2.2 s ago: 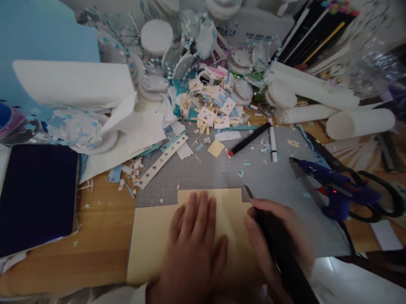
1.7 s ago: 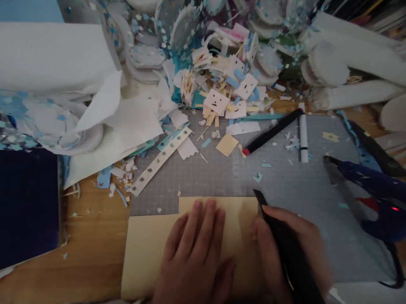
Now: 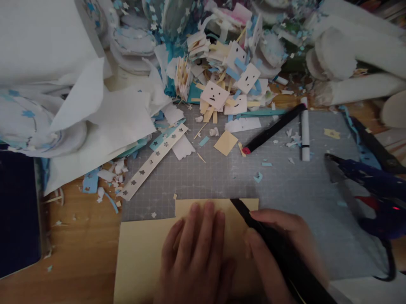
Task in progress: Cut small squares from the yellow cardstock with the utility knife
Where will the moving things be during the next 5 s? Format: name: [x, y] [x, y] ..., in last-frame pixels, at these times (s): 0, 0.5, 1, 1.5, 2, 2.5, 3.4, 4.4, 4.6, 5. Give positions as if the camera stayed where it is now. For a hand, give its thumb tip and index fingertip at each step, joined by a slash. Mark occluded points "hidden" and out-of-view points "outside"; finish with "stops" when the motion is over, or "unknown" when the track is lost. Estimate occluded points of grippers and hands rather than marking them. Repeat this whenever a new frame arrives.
black utility knife: [282, 255] [281, 253] [285, 269] [263, 256] [276, 258] [271, 255] [262, 251] [266, 248] [265, 247] [293, 257]
yellow cardstock sheet: [213, 264] [215, 265] [218, 272] [216, 258] [217, 261] [219, 257] [217, 256] [216, 256] [216, 256] [214, 259]
left hand: [231, 252]/[222, 215] [202, 254]/[214, 232] [190, 270]/[206, 247] [212, 260]/[209, 222] [214, 259]/[208, 220] [213, 258]/[208, 223] [221, 253]/[209, 214] stops
right hand: [252, 229]/[252, 220] [246, 225]/[250, 216] [253, 222]/[259, 218] [243, 219]/[240, 201] [245, 228]/[248, 220] unknown

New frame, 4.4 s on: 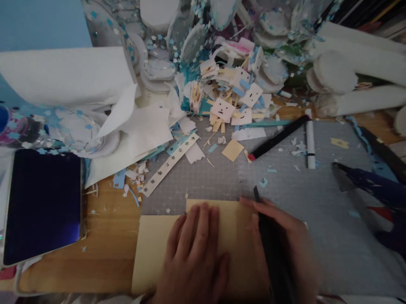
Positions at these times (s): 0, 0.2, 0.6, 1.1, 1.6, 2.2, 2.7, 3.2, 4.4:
black utility knife: [271, 249] [270, 249] [292, 252] [303, 263] outside hidden hidden [318, 283] [282, 250]
yellow cardstock sheet: [223, 255] [223, 255] [222, 258] [222, 256] [213, 248] [213, 248] [213, 248] [222, 255] [220, 264]
left hand: [227, 250]/[217, 212] [227, 249]/[217, 212] [227, 250]/[216, 212] [223, 250]/[216, 212] [211, 240]/[210, 204] unknown
right hand: [257, 223]/[247, 207] [254, 222]/[245, 204] [264, 230]/[270, 212] [288, 242]/[282, 225] [292, 270]/[291, 252] unknown

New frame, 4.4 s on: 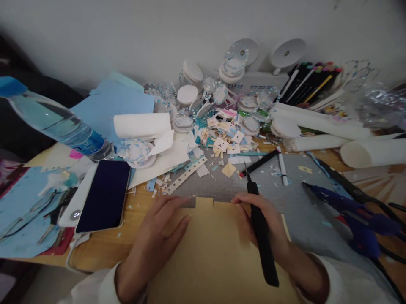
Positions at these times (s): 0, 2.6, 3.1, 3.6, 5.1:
black utility knife: [261, 230] hidden [252, 207] hidden [257, 213]
yellow cardstock sheet: [222, 255] [229, 248] [227, 243] [228, 250] [224, 245]
left hand: [184, 216]/[188, 203] [212, 243]/[212, 215] [213, 236]/[212, 212] [213, 240]/[212, 215] [223, 233]/[215, 205]

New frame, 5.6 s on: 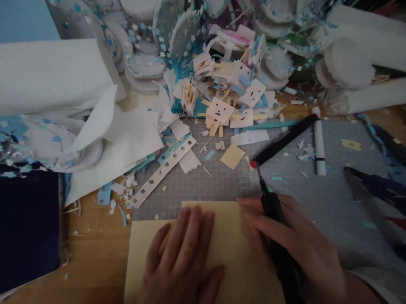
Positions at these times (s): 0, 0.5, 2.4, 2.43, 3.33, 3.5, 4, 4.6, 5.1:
black utility knife: [279, 241] [296, 241] [275, 242] [276, 242] [332, 264] [383, 284] [333, 292] [297, 254] [291, 252]
left hand: [223, 261]/[211, 218] [215, 261]/[204, 215] [221, 254]/[212, 210] [222, 254]/[213, 210] [230, 251]/[225, 209] [230, 250]/[224, 208] [232, 252]/[227, 210] [225, 248]/[223, 208] [226, 249]/[223, 209]
right hand: [256, 232]/[239, 218] [263, 231]/[250, 215] [265, 236]/[238, 226] [265, 236]/[238, 226] [280, 233]/[273, 225] [297, 242]/[332, 201] [262, 223]/[275, 206] [261, 230]/[272, 214] [258, 238]/[270, 220]

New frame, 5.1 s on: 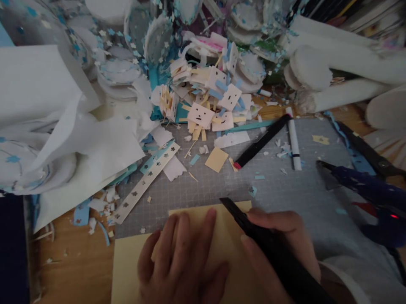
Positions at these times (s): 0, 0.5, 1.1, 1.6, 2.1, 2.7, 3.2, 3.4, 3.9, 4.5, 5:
black utility knife: [274, 252] [276, 256] [274, 258] [273, 263] [273, 269] [283, 276] [287, 267] [285, 262] [280, 253] [282, 251] [284, 257]
left hand: [217, 255]/[211, 215] [217, 255]/[211, 215] [217, 258]/[212, 217] [217, 257]/[211, 215] [216, 258]/[211, 218] [218, 265]/[209, 223] [214, 269]/[206, 226] [213, 269]/[207, 225] [212, 270]/[207, 225] [213, 268]/[207, 225] [219, 268]/[208, 223]
right hand: [245, 240]/[253, 223] [248, 245]/[256, 226] [245, 248]/[253, 232] unknown

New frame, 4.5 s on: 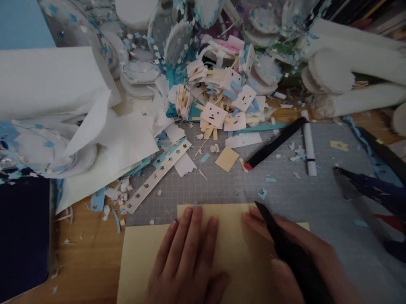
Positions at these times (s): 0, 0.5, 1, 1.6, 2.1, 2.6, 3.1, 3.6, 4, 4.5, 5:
black utility knife: [292, 256] [294, 262] [274, 265] [256, 260] [256, 263] [258, 270] [257, 291] outside [254, 292] outside outside
left hand: [218, 266]/[214, 222] [225, 266]/[216, 220] [222, 262]/[216, 220] [221, 264]/[217, 219] [215, 263]/[217, 221] [218, 264]/[216, 221] [224, 273]/[219, 232] [221, 273]/[219, 236] [218, 273]/[218, 237] [220, 270]/[216, 229] [220, 268]/[214, 224]
right hand: [267, 255]/[255, 218] [269, 261]/[259, 219] [248, 242]/[250, 232] [239, 238]/[239, 229] [240, 245]/[237, 238] [239, 248]/[235, 238] [232, 246]/[228, 239] [236, 250]/[232, 245] [232, 245]/[226, 238] [236, 247]/[233, 236] [238, 249]/[235, 239]

